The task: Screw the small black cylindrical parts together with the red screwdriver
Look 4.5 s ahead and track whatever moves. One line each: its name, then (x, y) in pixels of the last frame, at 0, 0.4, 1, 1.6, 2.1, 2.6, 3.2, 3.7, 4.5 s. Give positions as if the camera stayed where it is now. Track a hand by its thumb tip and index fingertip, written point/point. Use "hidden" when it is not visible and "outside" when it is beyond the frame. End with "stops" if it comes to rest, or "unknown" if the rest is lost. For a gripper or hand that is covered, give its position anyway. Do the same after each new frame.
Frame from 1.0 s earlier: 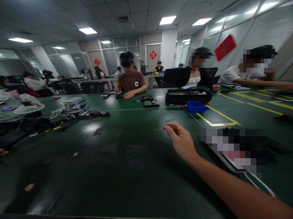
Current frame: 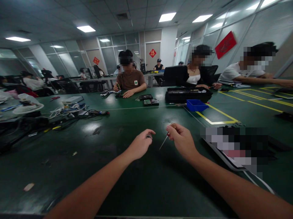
small red screwdriver: (167, 137) (162, 131) (162, 134) (164, 129) (161, 132) (161, 134) (161, 133) (163, 130) (170, 123)
small black cylindrical insert: hidden hidden hidden hidden hidden hidden hidden (158, 140) (163, 135)
left hand: (151, 141)/(155, 135) (149, 142)/(153, 136) (150, 143)/(153, 135) (149, 141)/(151, 132) (150, 142)/(151, 133) (150, 142)/(152, 134) (149, 141)/(151, 133) (148, 140)/(150, 131) (164, 137)/(164, 132)
right hand: (167, 126)/(167, 132) (165, 127)/(163, 128) (165, 128)/(163, 133) (171, 121)/(168, 126) (164, 127)/(164, 132) (164, 131)/(162, 134) (165, 129)/(163, 129) (169, 123)/(167, 127) (175, 121)/(173, 120)

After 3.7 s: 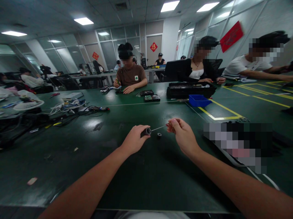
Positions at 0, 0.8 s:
small red screwdriver: (164, 126) (171, 119)
small black cylindrical insert: (159, 136) (164, 131)
left hand: (149, 136)/(151, 127) (166, 133)/(166, 128)
right hand: (171, 119)/(168, 122) (178, 116)/(175, 115)

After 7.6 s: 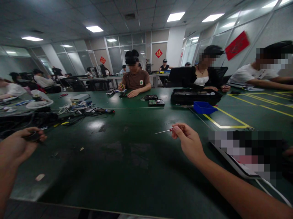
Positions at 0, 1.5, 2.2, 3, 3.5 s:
small red screwdriver: (169, 130) (170, 135) (170, 136) (169, 131) (171, 131)
black cylindrical connector with metal rim: (33, 137) (155, 138) stops
left hand: (42, 125)/(47, 128) (160, 143)/(161, 134) stops
right hand: (174, 126)/(172, 127) (172, 132)/(172, 132) (174, 134)/(169, 134) (174, 127)/(172, 128) (179, 124)/(175, 127)

